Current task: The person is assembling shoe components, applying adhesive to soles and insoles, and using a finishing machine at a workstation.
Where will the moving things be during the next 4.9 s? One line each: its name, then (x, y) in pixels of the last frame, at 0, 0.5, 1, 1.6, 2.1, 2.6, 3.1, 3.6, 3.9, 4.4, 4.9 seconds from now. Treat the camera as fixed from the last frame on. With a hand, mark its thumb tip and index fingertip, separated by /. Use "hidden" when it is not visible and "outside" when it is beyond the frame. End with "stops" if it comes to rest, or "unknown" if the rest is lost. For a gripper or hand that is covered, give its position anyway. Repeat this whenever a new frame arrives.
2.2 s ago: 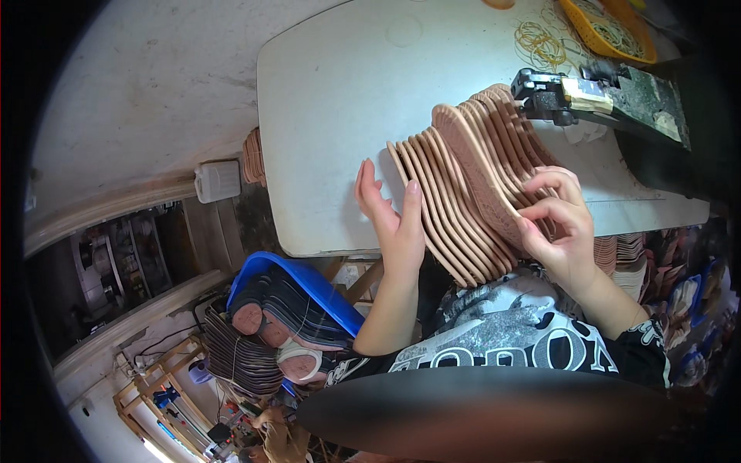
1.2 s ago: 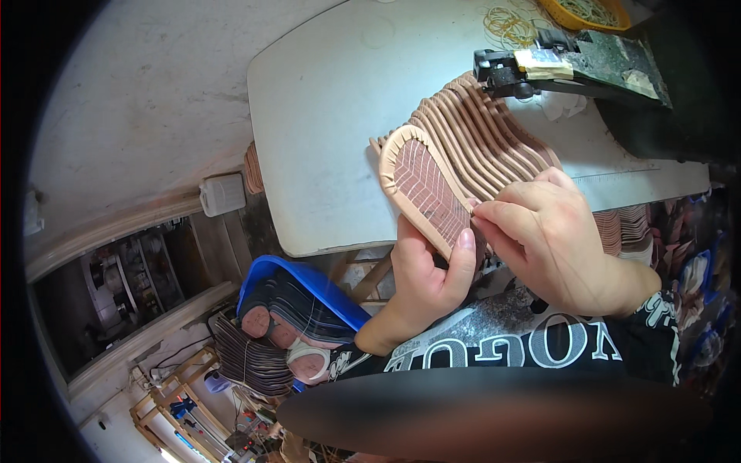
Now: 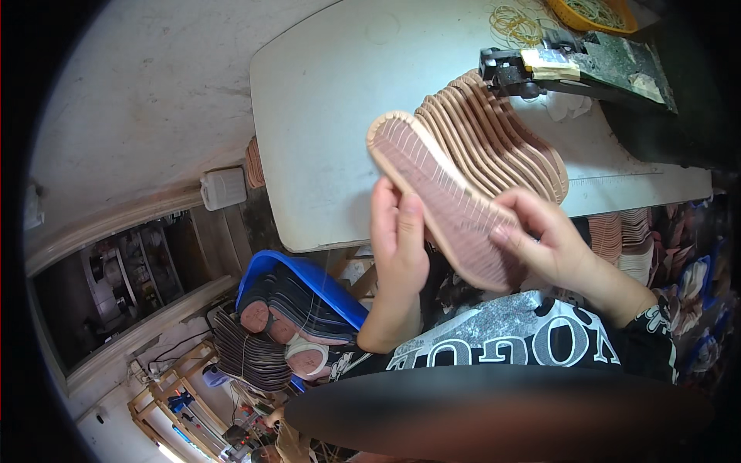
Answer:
pink insole with tan edging: (449, 206) (486, 162) (488, 149) stops
pink insole with tan edging and black print: hidden hidden hidden (460, 180) (442, 191) (444, 195) (454, 183) (445, 185) (446, 190) (542, 113) (519, 66)
left hand: (410, 197)/(403, 162) (415, 194)/(382, 168) (435, 206)/(387, 175) (405, 186)/(372, 161) (401, 194)/(367, 157) (461, 227)/(460, 190) (474, 231)/(465, 190) (445, 208)/(435, 166) (429, 191)/(415, 151) (490, 48)/(480, 57) (452, 13)/(451, 30)
right hand: (496, 237)/(491, 219) (522, 188)/(522, 170) (475, 228)/(475, 221) (475, 218)/(479, 204) (510, 220)/(518, 211) (498, 225)/(499, 207) (504, 225)/(511, 211) (495, 245)/(504, 197) (501, 258)/(496, 231) (565, 186)/(543, 181) (548, 124)/(524, 122)

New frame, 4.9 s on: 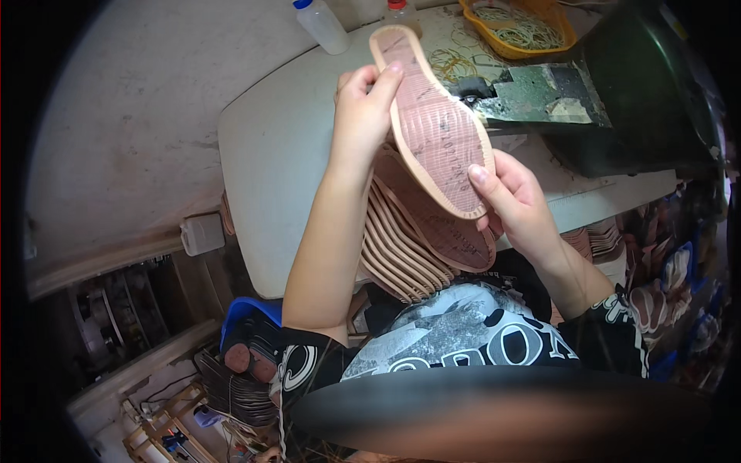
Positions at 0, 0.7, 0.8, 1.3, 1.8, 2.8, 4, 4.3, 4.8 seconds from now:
pink insole with tan edging: (446, 229) (440, 212) (448, 210) (439, 183) (454, 129) (316, 237) (328, 225) (354, 243) (363, 241)
pink insole with tan edging and black print: (433, 127) (309, 220) (303, 218) (303, 218) (303, 218) (303, 218) (324, 229) (348, 251) (352, 250)
left hand: (394, 70)/(396, 84) (297, 184)/(268, 188) (347, 174)/(332, 176) (403, 136)/(401, 135) (425, 60)/(405, 73) (314, 219)/(283, 211) (337, 213)/(307, 197) (346, 219)/(328, 207) (379, 237)/(339, 220)
right hand: (475, 169)/(456, 169) (475, 243)/(491, 215) (478, 246)/(494, 218) (488, 250)/(486, 215) (493, 167)/(471, 161) (465, 235)/(470, 220) (454, 241)/(452, 223) (408, 267)/(407, 257) (411, 268)/(410, 260)

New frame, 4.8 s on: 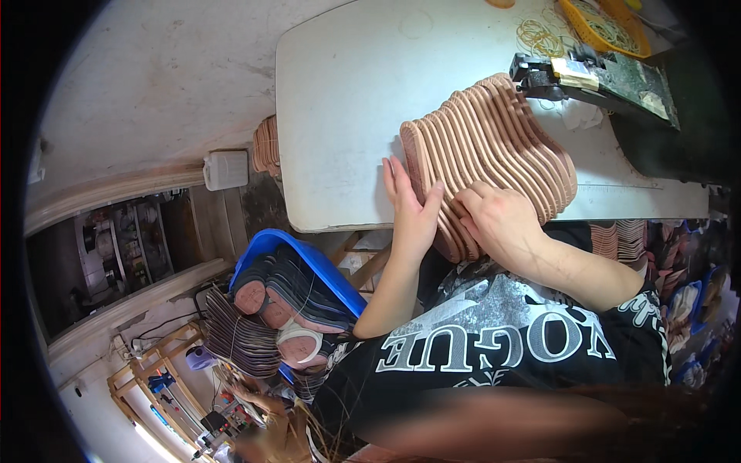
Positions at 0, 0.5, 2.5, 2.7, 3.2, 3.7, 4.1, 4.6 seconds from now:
pink insole with tan edging: hidden hidden (510, 187) (537, 179) (536, 196) (527, 181) (530, 158) (544, 148)
stack of tan-edged insoles: (489, 162) (486, 166) (524, 171) stops
left hand: (439, 184)/(395, 160) (426, 188)/(396, 157) (503, 196)/(511, 155) (548, 215)/(534, 158) (551, 200)/(546, 164) (547, 180)/(537, 155) (555, 160)/(544, 138) (567, 149)/(563, 138)
right hand: (472, 219)/(473, 211) (464, 237)/(478, 232) (544, 218)/(546, 212) (554, 218)/(562, 211) (570, 204)/(573, 205) (572, 203)/(580, 199) (578, 177)/(586, 174) (581, 169)/(586, 159)

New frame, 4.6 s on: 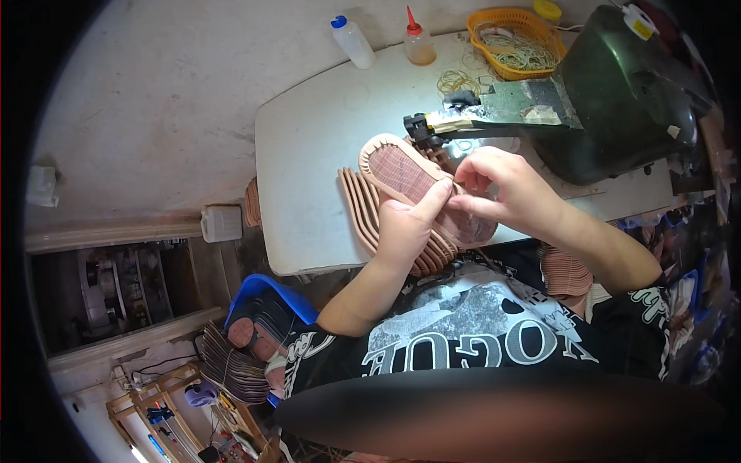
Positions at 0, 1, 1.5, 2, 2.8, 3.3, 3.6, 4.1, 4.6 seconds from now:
pink insole with tan edging: (426, 190) (428, 174) (455, 152) (385, 172) (363, 230) (358, 234) (353, 238) (354, 236) hidden
stack of tan-edged insoles: (405, 214) (405, 214) (405, 214) (405, 214) (410, 214) (395, 221) (394, 225) (396, 225) (352, 225)
left hand: (447, 186)/(445, 177) (416, 132)/(403, 122) (434, 96)/(427, 100) (365, 134)/(376, 132) (359, 225)/(351, 219) (349, 222)/(348, 219) (349, 225)/(346, 218) (366, 228)/(356, 210) (331, 250)/(309, 226)
right hand: (462, 199)/(468, 189) (470, 234)/(461, 234) (483, 199)/(469, 206) (419, 231)/(426, 230) (457, 210)/(466, 184) (421, 236)/(433, 196) (423, 216)/(432, 192) (423, 215)/(434, 188) (399, 254)/(408, 183)

